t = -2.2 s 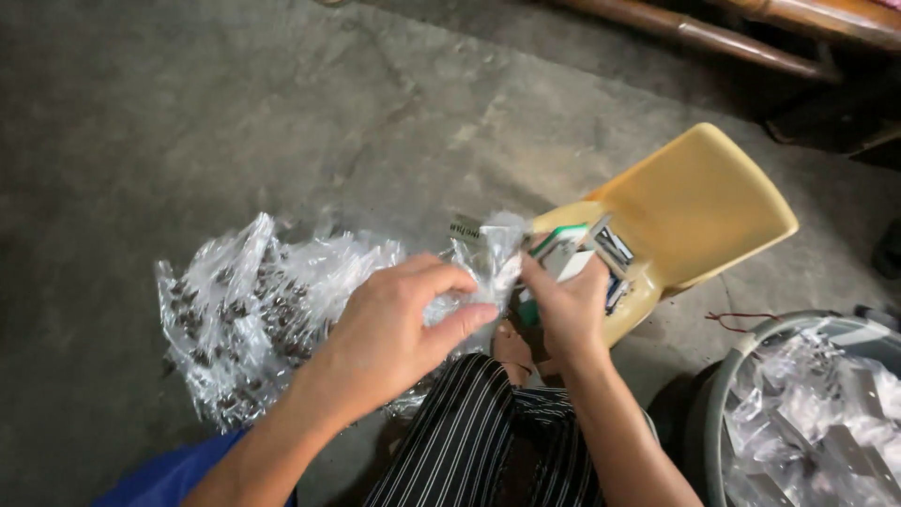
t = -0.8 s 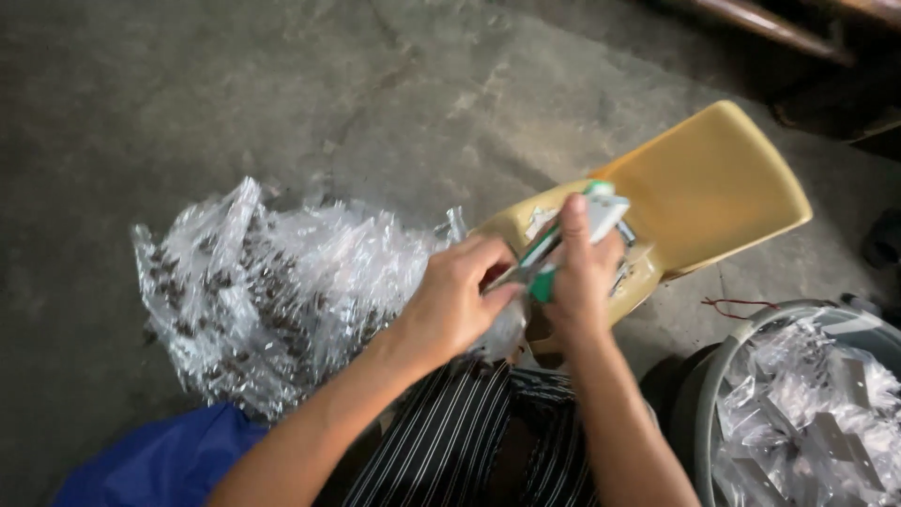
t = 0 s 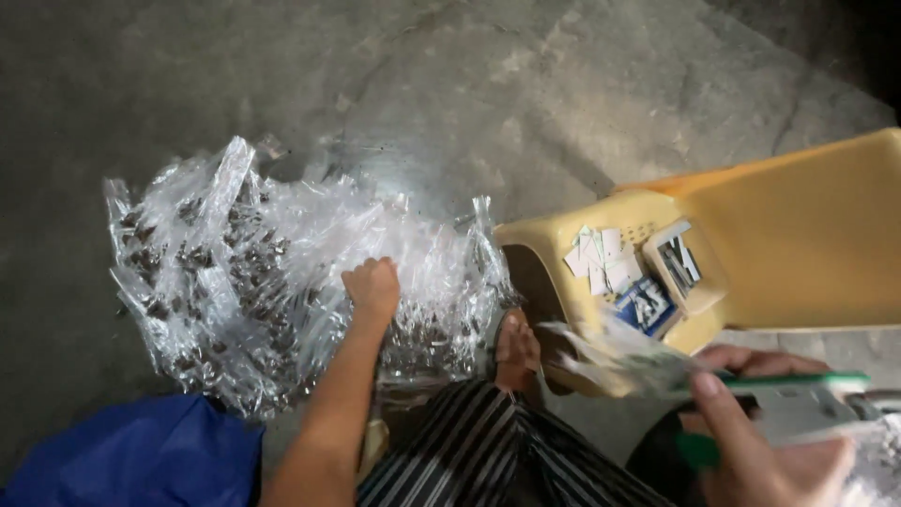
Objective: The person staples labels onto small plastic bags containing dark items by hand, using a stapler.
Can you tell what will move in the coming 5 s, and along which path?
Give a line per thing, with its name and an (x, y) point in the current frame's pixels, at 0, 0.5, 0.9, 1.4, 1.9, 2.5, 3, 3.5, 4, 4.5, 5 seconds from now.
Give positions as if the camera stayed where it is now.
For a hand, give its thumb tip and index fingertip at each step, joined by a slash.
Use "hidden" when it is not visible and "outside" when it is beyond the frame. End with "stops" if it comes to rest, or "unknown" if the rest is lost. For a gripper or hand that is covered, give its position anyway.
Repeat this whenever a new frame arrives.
green and white stapler: (774, 408) (571, 348) (673, 390) (696, 480) (631, 363) (667, 382) (709, 397) (587, 383) outside outside (687, 424)
printed paper label: (659, 370) (503, 339) (513, 354) (525, 445) (516, 419) (558, 341) (605, 352) (471, 363) (495, 456) outside (516, 475)
small clear bag of dark items: (608, 359) (510, 373) (494, 403) hidden hidden hidden hidden hidden hidden hidden hidden
small clear bag of dark items: (369, 246) (445, 254) (459, 396) outside (497, 477) (468, 355) (512, 344) (466, 392) hidden hidden hidden
small clear bag of dark items: hidden hidden hidden hidden hidden hidden (302, 287) (409, 264) (528, 473) outside outside
left hand: (390, 268)/(390, 277) (452, 277)/(432, 270) (498, 493)/(443, 387) (491, 497)/outside (515, 414)/(511, 413) (432, 302)/(447, 280) (328, 308)/(324, 308) (408, 287)/(389, 283) outside outside (535, 473)/(543, 478)
right hand: (698, 375)/(747, 371) (526, 347)/(565, 339) (571, 370)/(630, 372) (571, 439)/(634, 430) (610, 317)/(606, 364) (598, 362)/(637, 340) (637, 375)/(684, 366) (512, 377)/(545, 368) (577, 499)/outside outside (660, 385)/(644, 420)

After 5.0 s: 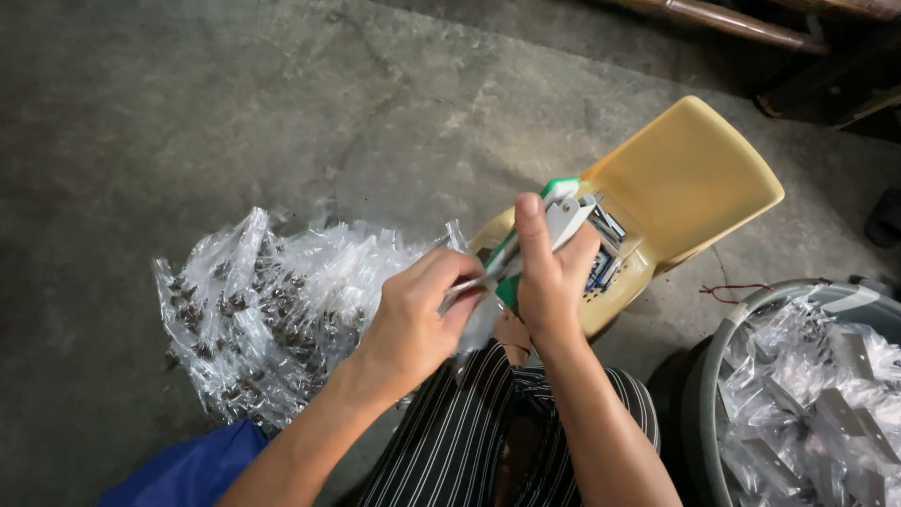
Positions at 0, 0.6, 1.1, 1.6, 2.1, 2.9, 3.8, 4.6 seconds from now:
green and white stapler: (549, 230) (526, 234) (559, 280) (511, 308) (542, 319) outside outside (758, 348)
printed paper label: (472, 286) (471, 293) (459, 277) (475, 281) (478, 308) (837, 312) hidden hidden
printed paper label: hidden hidden hidden hidden hidden hidden (537, 235) (533, 210)
small clear bag of dark items: (476, 327) (482, 330) (453, 320) (468, 281) (458, 250) (734, 329) hidden hidden
left hand: (484, 288)/(484, 276) (488, 306)/(472, 292) (448, 290)/(417, 272) (464, 306)/(456, 268) (482, 327)/(430, 199) (453, 374)/(463, 355) (525, 250)/(525, 241) (519, 200)/(515, 201)
right hand: (526, 209)/(533, 241) (507, 203)/(511, 244) (505, 273)/(535, 268) (494, 312)/(507, 292) (505, 322)/(521, 305) (871, 330)/outside outside (713, 337)/(722, 330)

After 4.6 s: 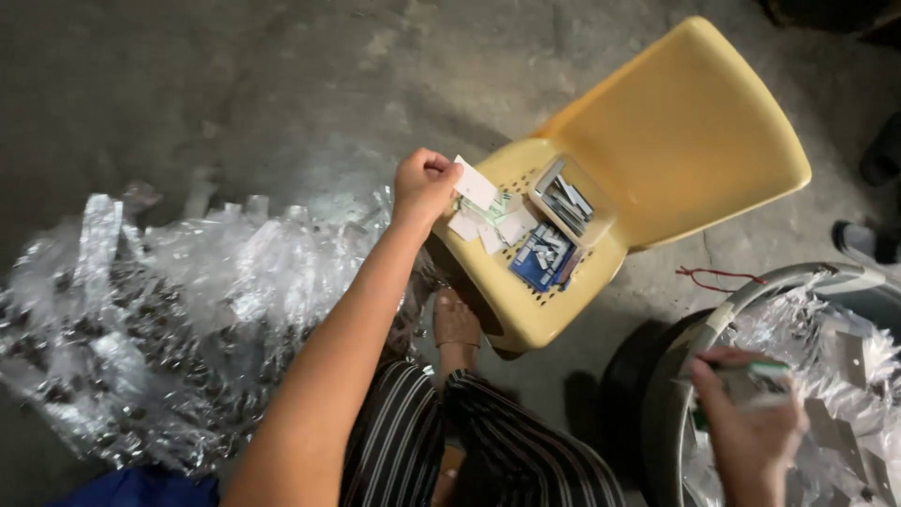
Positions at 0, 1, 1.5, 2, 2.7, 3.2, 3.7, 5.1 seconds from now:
green and white stapler: (749, 384) (588, 333) (524, 328) (478, 340) (535, 391) (443, 290) (486, 334) (443, 371)
printed paper label: (474, 183) (503, 314) (419, 314) (310, 324) (267, 467) (334, 407) (371, 348) (270, 368)
small clear bag of dark items: hidden (187, 255) (209, 264) (317, 367) outside (348, 467) (364, 397) (287, 419)
left hand: (457, 170)/(452, 171) (208, 277)/(221, 271) (213, 265)/(200, 271) outside/(209, 388) (298, 455)/(278, 455) (373, 395)/(340, 393) (359, 374)/(349, 334) outside/(85, 490)
right hand: (693, 363)/(706, 355) (529, 314)/(563, 308) (461, 324)/(480, 302) (377, 333)/(420, 328) (494, 366)/(511, 323) (422, 251)/(428, 269) (416, 339)/(450, 283) (351, 367)/(388, 355)

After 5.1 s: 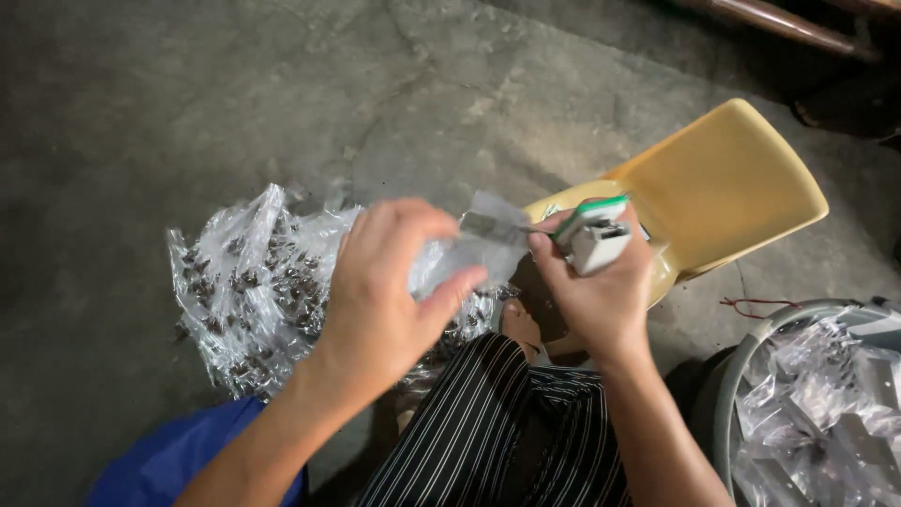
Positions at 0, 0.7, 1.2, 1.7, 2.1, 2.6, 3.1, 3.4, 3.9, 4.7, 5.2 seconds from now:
green and white stapler: (594, 235) (638, 257) (553, 235) (642, 272) (675, 281) (564, 266) (623, 277) (642, 288) (608, 266) (568, 221) (589, 277)
printed paper label: (496, 228) (503, 255) (488, 279) (570, 258) (601, 273) (497, 259) (499, 256) (557, 280) (494, 263) (509, 279) (497, 259)
small clear bag of dark items: (465, 251) (480, 302) (478, 323) (520, 260) (553, 273) (496, 281) hidden hidden hidden hidden hidden
small clear bag of dark items: hidden hidden hidden hidden (367, 261) (435, 194) (509, 270) (518, 348) (488, 335) (509, 340) (487, 311)
left hand: (485, 276)/(451, 236) (490, 269)/(481, 245) (495, 293)/(482, 277) (471, 213)/(480, 208) (381, 280)/(385, 284) (436, 221)/(427, 222) (526, 274)/(527, 198) (543, 291)/(562, 293) (514, 280)/(507, 254) (527, 297)/(510, 277) (488, 274)/(462, 254)
right hand: (537, 236)/(563, 226) (580, 229)/(601, 225) (548, 199)/(544, 225) (591, 271)/(616, 251) (619, 284)/(649, 272) (527, 273)/(544, 259) (555, 274)/(588, 266) (564, 291)/(611, 276) (553, 259)/(583, 254) (545, 192)/(547, 231) (534, 280)/(560, 265)

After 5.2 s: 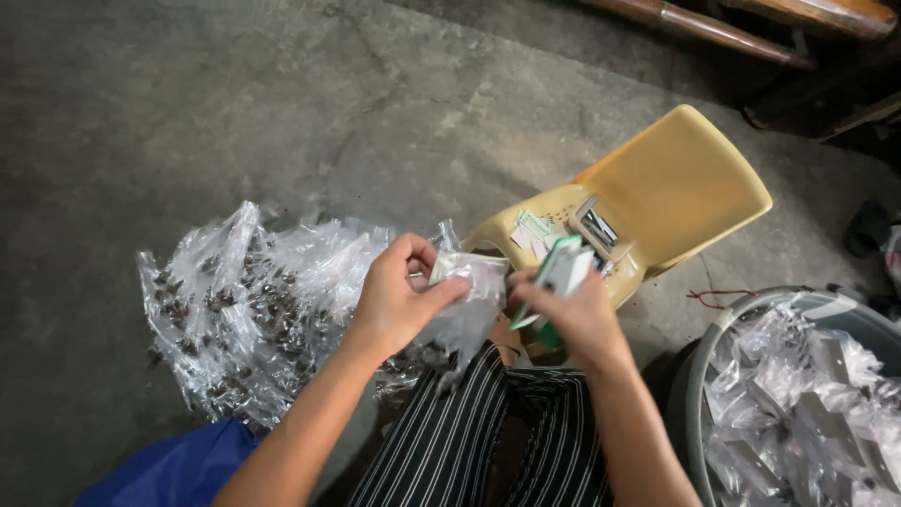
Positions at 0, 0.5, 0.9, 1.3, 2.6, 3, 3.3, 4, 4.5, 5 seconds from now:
green and white stapler: (558, 279) (511, 304) (542, 299) (572, 293) (842, 480) (807, 486) (789, 446) (648, 289) (611, 272) (539, 268)
printed paper label: (469, 266) (481, 286) (480, 294) (501, 307) hidden hidden hidden hidden hidden hidden
printed paper label: hidden hidden hidden hidden (551, 243) (551, 243) (550, 235) (593, 269) (550, 263) (475, 264)
small clear bag of dark items: (462, 317) (472, 269) (459, 211) (506, 367) hidden hidden hidden hidden hidden hidden
small clear bag of dark items: hidden hidden hidden hidden hidden hidden hidden hidden (302, 297) (425, 221)
left hand: (461, 281)/(435, 263) (474, 299)/(467, 263) (424, 242)/(431, 184) (501, 330)/(510, 287) (437, 336)/(434, 322) (529, 255)/(529, 248) (552, 270)/(553, 252) (584, 295)/(592, 240) (319, 322)/(321, 319) (433, 234)/(413, 233)
right hand: (505, 285)/(530, 269) (495, 312)/(508, 285) (509, 310)/(520, 300) (530, 309)/(556, 287) (832, 481)/(854, 486) (783, 483)/(809, 497) (747, 435)/(762, 435) (615, 298)/(609, 274) (569, 268)/(595, 258) (503, 279)/(529, 264)

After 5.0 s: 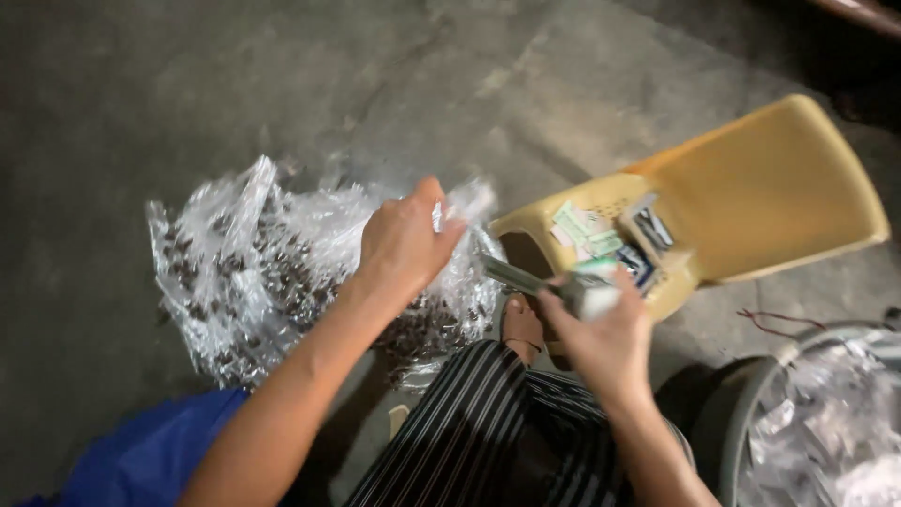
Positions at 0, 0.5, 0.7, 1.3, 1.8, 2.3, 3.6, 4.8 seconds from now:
green and white stapler: (588, 287) (691, 300) (707, 328) (696, 277) (620, 278) (686, 301) (639, 295) (650, 268)
printed paper label: (512, 276) (547, 265) (599, 336) (560, 303) (513, 274) (593, 283) (558, 283) (538, 243)
small clear bag of dark items: (458, 211) (540, 285) (580, 344) (541, 329) (503, 313) (578, 285) (551, 314) (535, 284)
small clear bag of dark items: hidden hidden hidden hidden hidden hidden (497, 197) (505, 277)
left hand: (464, 228)/(441, 224) (578, 319)/(551, 194) (577, 343)/(618, 334) (546, 309)/(550, 299) (512, 294)/(505, 263) (340, 316)/(340, 308) (473, 191)/(478, 184) (526, 340)/(503, 268)
right hand: (542, 294)/(576, 280) (603, 289)/(652, 279) (617, 321)/(670, 301) (717, 234)/(694, 234) (543, 282)/(581, 248) (628, 287)/(663, 278) (578, 291)/(610, 279) (578, 256)/(612, 247)

